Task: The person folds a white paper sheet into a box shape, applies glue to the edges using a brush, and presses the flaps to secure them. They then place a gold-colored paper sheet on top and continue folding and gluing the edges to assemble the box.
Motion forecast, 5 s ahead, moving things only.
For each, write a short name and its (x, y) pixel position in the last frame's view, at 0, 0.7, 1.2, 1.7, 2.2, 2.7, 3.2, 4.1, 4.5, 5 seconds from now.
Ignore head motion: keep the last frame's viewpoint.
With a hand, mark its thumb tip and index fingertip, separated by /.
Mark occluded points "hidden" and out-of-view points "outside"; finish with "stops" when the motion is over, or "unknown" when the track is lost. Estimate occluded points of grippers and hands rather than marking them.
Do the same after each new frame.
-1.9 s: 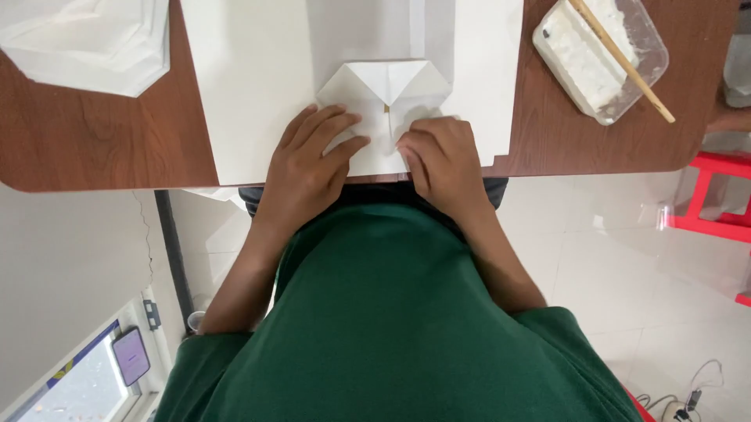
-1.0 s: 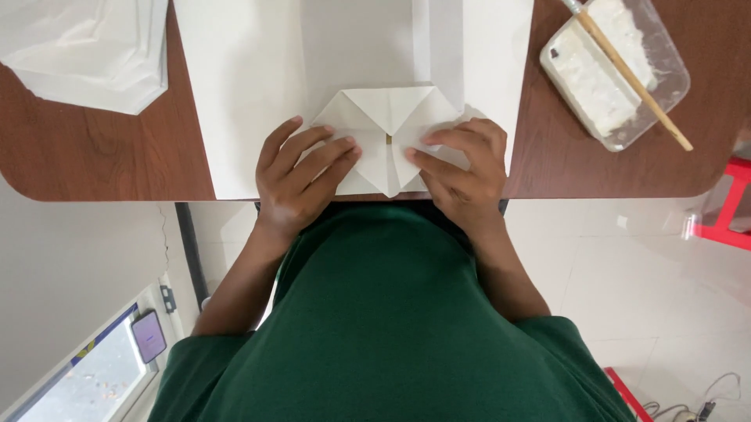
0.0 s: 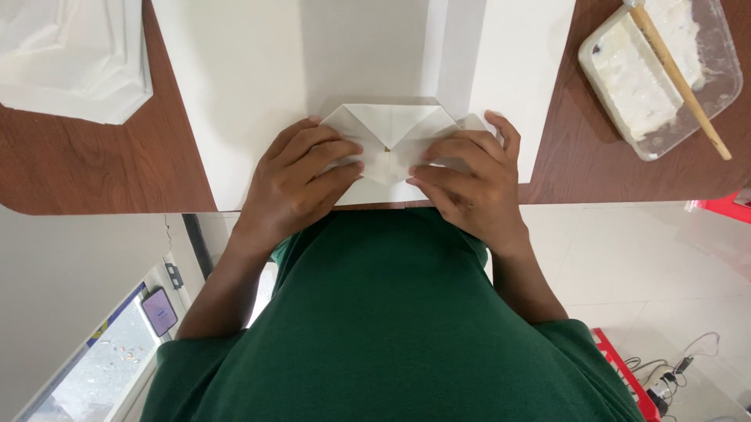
white folded paper bag: (387, 84) (391, 75) (391, 71) stops
left hand: (359, 162)/(360, 169) (370, 148)/(366, 147) (371, 142)/(366, 144) (366, 154)/(376, 147) (365, 166)/(385, 133) (365, 156)/(388, 128) (362, 160)/(382, 124) (343, 121)/(375, 118) (376, 184)/(387, 104) (387, 212)/(384, 97)
right hand: (410, 172)/(418, 173) (400, 150)/(407, 148) (402, 137)/(409, 138) (399, 132)/(419, 127) (398, 143)/(420, 128) (405, 157)/(414, 132) (377, 135)/(414, 125) (427, 143)/(427, 136) (386, 181)/(414, 128) (378, 213)/(414, 129)

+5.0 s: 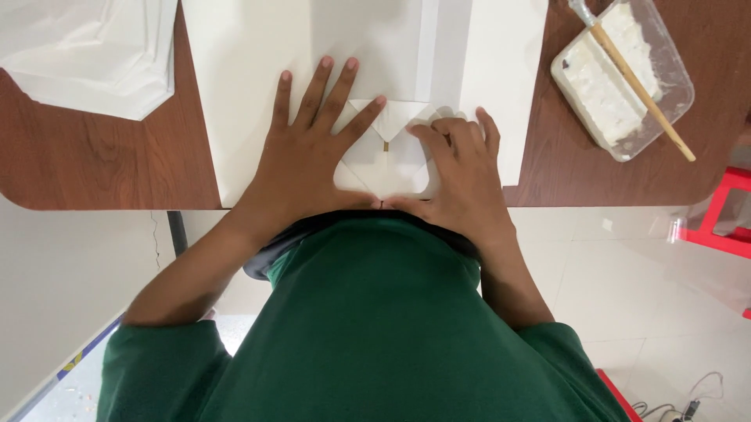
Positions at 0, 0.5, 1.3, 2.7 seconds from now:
white folded paper bag: (390, 80) (385, 70) (391, 53) (391, 53)
wooden glue brush: (630, 77) (630, 77) outside outside
left hand: (388, 205)/(386, 95) (415, 199)/(416, 157) (565, 142)/(687, 39) (565, 138)/(683, 33)
right hand: (379, 204)/(412, 127) (647, 64)/(672, 45) outside/(726, 159) outside/(731, 139)

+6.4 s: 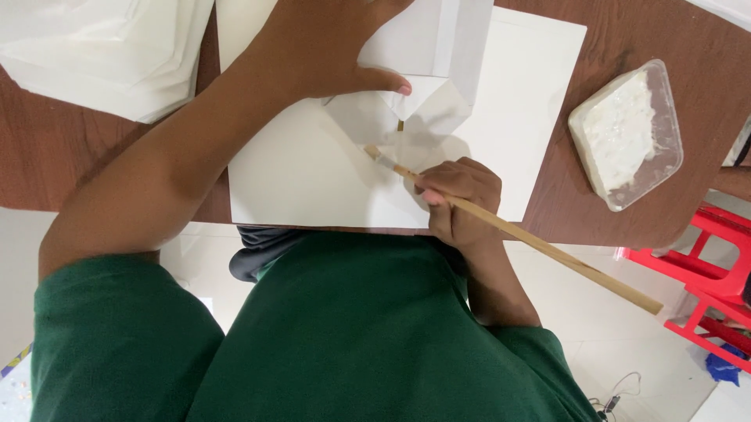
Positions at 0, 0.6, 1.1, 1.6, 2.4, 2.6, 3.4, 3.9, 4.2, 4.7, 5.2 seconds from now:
white folded paper bag: hidden (414, 61) (419, 64) (428, 71) (430, 70) (430, 71) (419, 80) (419, 80) (419, 75) stops
wooden glue brush: (510, 229) (558, 242) (580, 235) (552, 261) (515, 242) (495, 280) (504, 254) (497, 247) (539, 274) (537, 246) (535, 236)
right hand: (432, 194)/(424, 186) (469, 207)/(454, 197) (491, 204)/(465, 201) (470, 226)/(463, 210) (492, 215)/(473, 212) (454, 232)/(457, 224) (453, 215)/(443, 199) (438, 212)/(426, 200) (466, 221)/(453, 210) (462, 206)/(436, 196) (453, 192)/(444, 187)

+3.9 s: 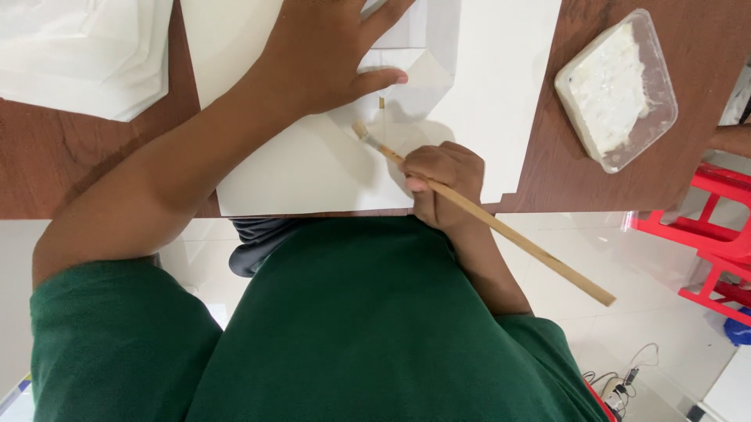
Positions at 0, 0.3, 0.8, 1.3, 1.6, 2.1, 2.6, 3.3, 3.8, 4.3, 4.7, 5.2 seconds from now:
white folded paper bag: (391, 53) (391, 48) (390, 46) (389, 47) (388, 47) (391, 43) (400, 9) (400, 9) (400, 9) (400, 9) (405, 36) (398, 19)
wooden glue brush: (483, 215) (526, 236) (523, 207) (519, 198) (562, 202) (545, 212) (613, 171) (638, 144) (618, 121) (607, 112) stops
left hand: (401, 75)/outside (402, 77)/outside (402, 78)/outside (402, 78)/outside (402, 79)/outside (401, 78)/outside (455, 91)/(507, 9) (641, 90)/(640, 107) (626, 68)/(640, 83) (478, 16)/outside (394, 54)/(407, 35) (389, 64)/(390, 46)
right hand: (421, 184)/(410, 175) (449, 190)/(438, 183) (442, 174)/(419, 170) (433, 162)/(426, 160) (475, 177)/(454, 168) (475, 166)/(460, 184) (582, 154)/(567, 154) (684, 194)/(655, 188) (657, 174)/(639, 180) (564, 210)/(561, 214) (404, 173)/(421, 171) (399, 151)/(410, 158)

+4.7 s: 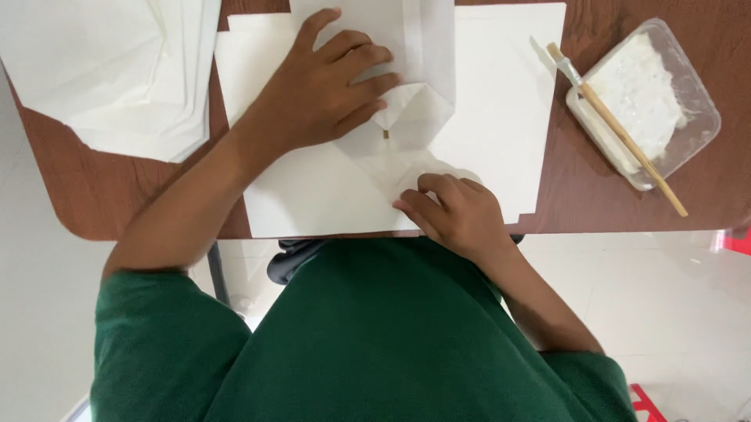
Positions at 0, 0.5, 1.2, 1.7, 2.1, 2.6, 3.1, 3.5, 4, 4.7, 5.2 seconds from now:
white folded paper bag: (393, 76) (386, 63) (381, 49) stops
left hand: (382, 94)/(391, 76) (380, 102)/(380, 86) (378, 101)/(364, 90) (373, 97)/(365, 85) (383, 145)/(358, 136) (381, 139)/(361, 139) (378, 131)/(357, 134) (379, 125)/(383, 129) (376, 128)/(380, 119) (377, 127)/(377, 122) (388, 130)/(381, 84)
right hand: (399, 200)/(414, 198) (391, 180)/(402, 186) (395, 163)/(410, 154) (399, 129)/(405, 130) (396, 129)/(404, 129) (398, 130)/(407, 127) (398, 129)/(410, 122) (394, 125)/(408, 119) (417, 142)/(433, 119) (373, 152)/(416, 104) (387, 118)/(397, 80)

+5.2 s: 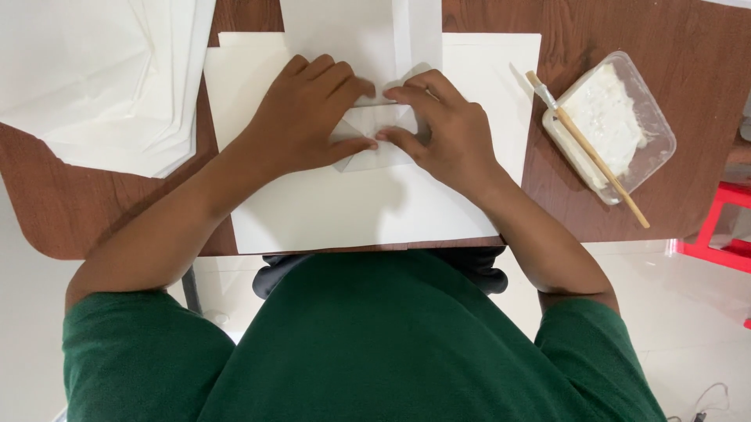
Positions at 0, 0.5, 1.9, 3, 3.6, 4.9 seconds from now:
white folded paper bag: (367, 64) (374, 78) (391, 116) (404, 132) (446, 105) outside
gold cardboard template: hidden hidden outside (34, 167) outside (351, 85)
left hand: (379, 143)/(372, 99) (369, 172)/(366, 164) outside outside (259, 133)/(213, 58) outside/(38, 184)
right hand: (378, 131)/(388, 95) (396, 172)/(396, 164) (485, 157)/(498, 146) (472, 203)/(470, 239) (443, 201)/(422, 195) (414, 111)/(413, 108)

